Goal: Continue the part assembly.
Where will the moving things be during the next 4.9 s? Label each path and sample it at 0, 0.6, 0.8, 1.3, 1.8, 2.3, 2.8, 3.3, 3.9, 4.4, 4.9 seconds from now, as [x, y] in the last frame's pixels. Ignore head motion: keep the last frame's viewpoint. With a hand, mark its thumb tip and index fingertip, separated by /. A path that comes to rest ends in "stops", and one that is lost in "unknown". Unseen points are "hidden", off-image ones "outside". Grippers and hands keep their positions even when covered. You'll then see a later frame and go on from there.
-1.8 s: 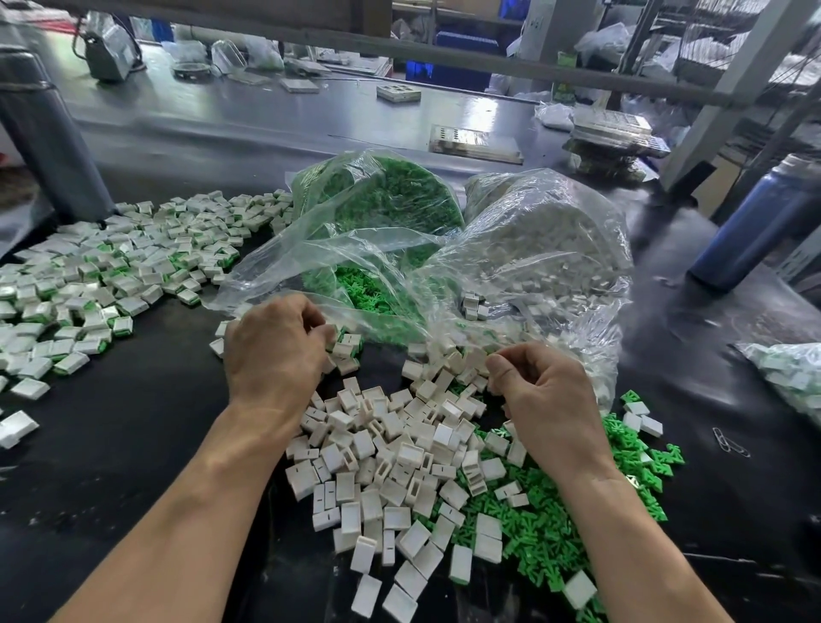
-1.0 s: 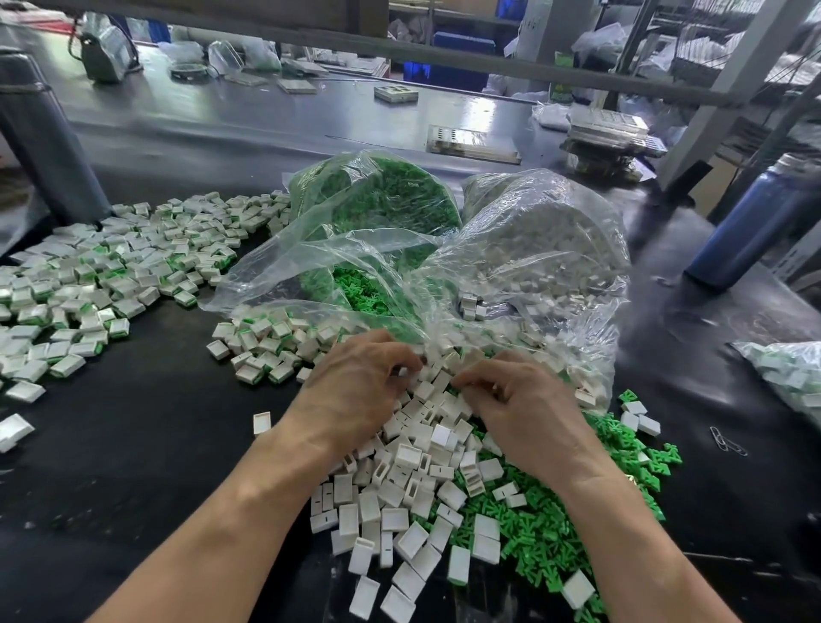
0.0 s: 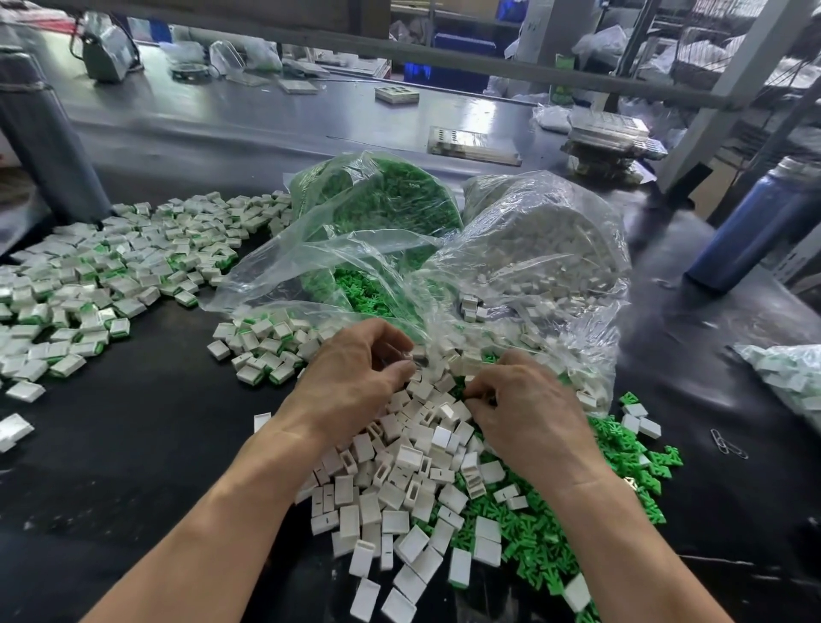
small white plastic housing: [417, 353] [416, 351] [417, 353] [416, 356] [428, 342] [431, 351] [433, 354] [434, 366] [441, 362] [442, 368] [447, 361]
small green plastic insert: hidden hidden hidden [466, 364] [469, 348] [445, 351] [449, 351] [448, 364] [455, 357] stops
left hand: [414, 365]/[412, 348] [416, 361]/[414, 341] [417, 363]/[416, 344] [416, 365]/[419, 342] [436, 360]/[432, 333] [448, 370]/[444, 344] [447, 370]/[441, 344] [441, 379]/[444, 357] [446, 371]/[445, 354] [449, 374]/[451, 358] [450, 375]/[451, 360]
right hand: [463, 392]/[463, 383] [457, 389]/[468, 382] [460, 384]/[470, 382] [472, 354]/[471, 362] [479, 345]/[468, 338] [458, 356]/[451, 349] [459, 361]/[456, 351] [452, 374]/[448, 364] [457, 362]/[449, 379] [456, 365]/[453, 383] [469, 360]/[455, 355]

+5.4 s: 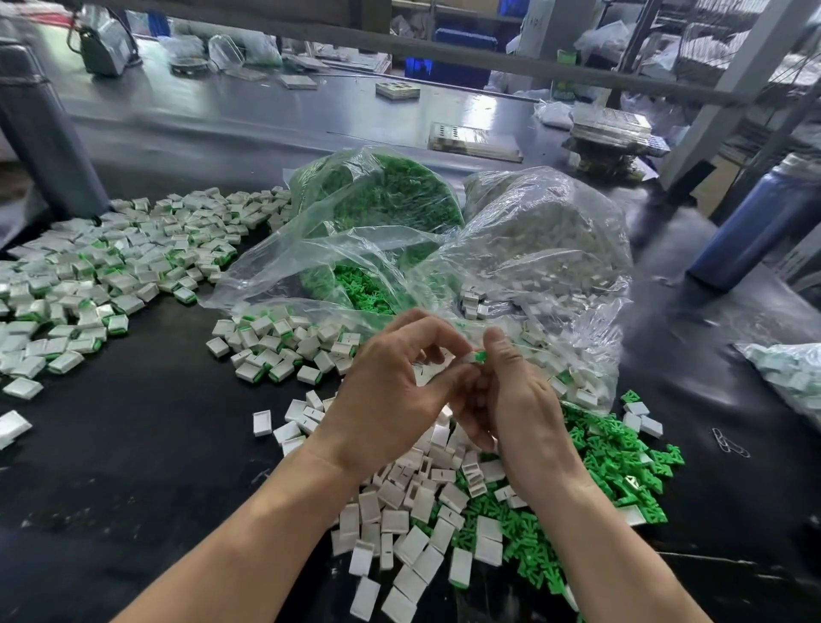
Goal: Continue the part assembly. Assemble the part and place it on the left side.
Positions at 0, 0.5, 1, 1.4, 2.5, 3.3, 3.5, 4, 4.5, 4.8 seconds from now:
small green plastic insert: [481, 357] [483, 361] [489, 360] [489, 359] [487, 354] [464, 352] [465, 349] [471, 349] hidden hidden
left hand: [472, 370]/[468, 358] [482, 375]/[479, 366] [481, 370]/[480, 371] [486, 370]/[483, 371] [487, 364]/[485, 365] [461, 360]/[461, 356] [460, 361]/[463, 354] [467, 369]/[467, 344] [453, 366]/[466, 349] [408, 355]/[418, 343]
right hand: [496, 325]/[450, 405] [489, 328]/[440, 362] [495, 324]/[441, 358] [491, 333]/[432, 345] [496, 334]/[435, 341] [469, 356]/[466, 350] [471, 354]/[468, 354] [478, 346]/[467, 362] [462, 361]/[464, 364] [481, 352]/[477, 352]

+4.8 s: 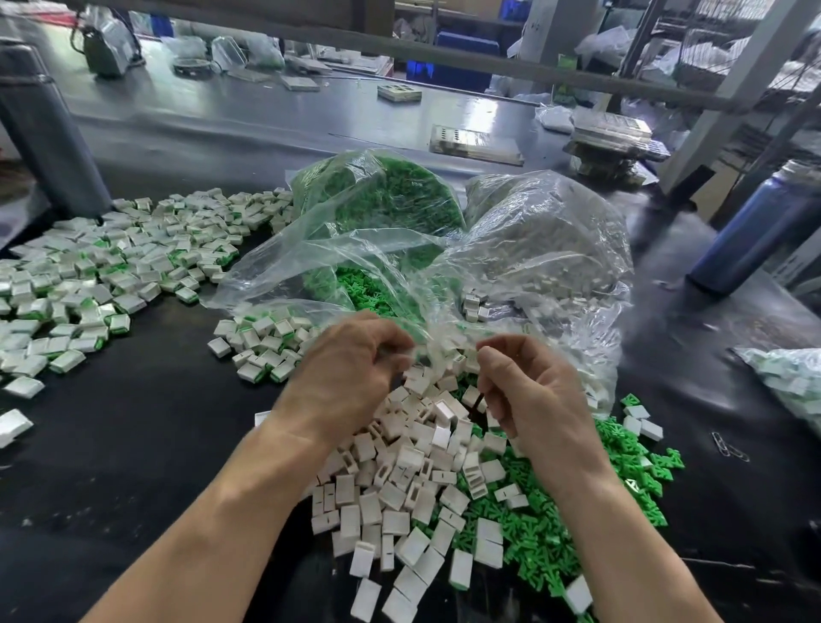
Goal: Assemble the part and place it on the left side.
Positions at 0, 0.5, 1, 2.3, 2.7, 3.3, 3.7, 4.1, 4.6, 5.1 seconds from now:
small white plastic housing: hidden hidden hidden hidden hidden [418, 380] [424, 377] [442, 349] [448, 334] [452, 349]
small green plastic insert: hidden hidden hidden hidden hidden hidden hidden hidden [484, 341] [468, 346]
left hand: [410, 357]/[419, 345] [334, 329]/[326, 315] [377, 363]/[356, 331] [439, 391]/[434, 369] [439, 397]/[429, 376] [430, 386]/[425, 367] [424, 374]/[427, 361] [433, 361]/[453, 335] [445, 350]/[449, 324] [464, 360]/[467, 337]
right hand: [483, 355]/[478, 354] [483, 357]/[480, 367] [465, 376]/[466, 382] [495, 400]/[499, 400] [497, 399]/[494, 403] [485, 395]/[492, 398] [485, 394]/[493, 399] [492, 375]/[497, 383] [491, 353]/[483, 339] [479, 354]/[470, 344]

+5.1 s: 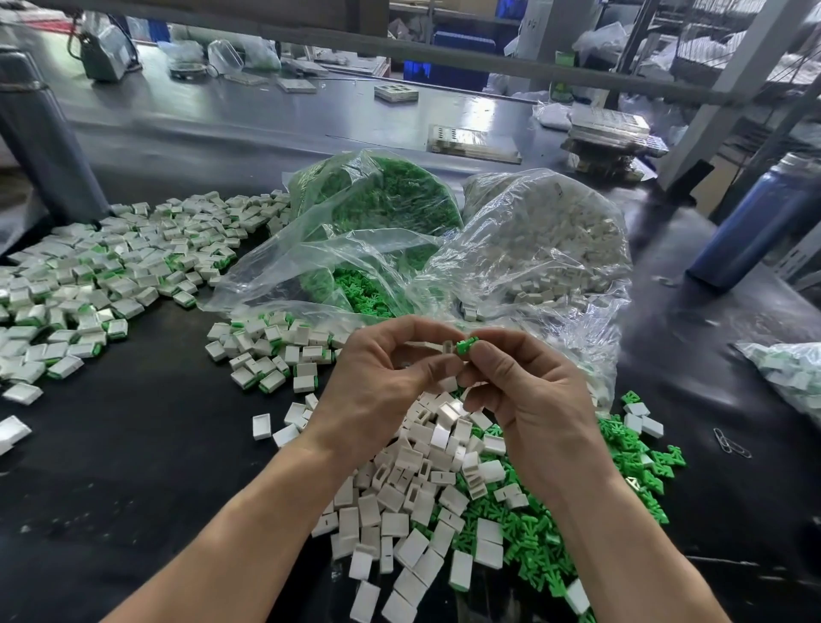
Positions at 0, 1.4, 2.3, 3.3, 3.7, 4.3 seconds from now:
small white plastic housing: [449, 348] [444, 369] hidden hidden [467, 347] [456, 352]
small green plastic insert: [464, 346] [452, 369] [491, 362] [492, 359] [475, 346] [461, 350]
left hand: [461, 360]/[464, 336] [440, 380]/[454, 363] [485, 373]/[484, 364] [491, 371]/[490, 365] [474, 360]/[471, 349] [456, 359]/[453, 347]
right hand: [476, 354]/[467, 343] [455, 377]/[454, 372] [502, 328]/[454, 384] [501, 336]/[441, 363] [508, 321]/[467, 364] [466, 345]/[461, 351]

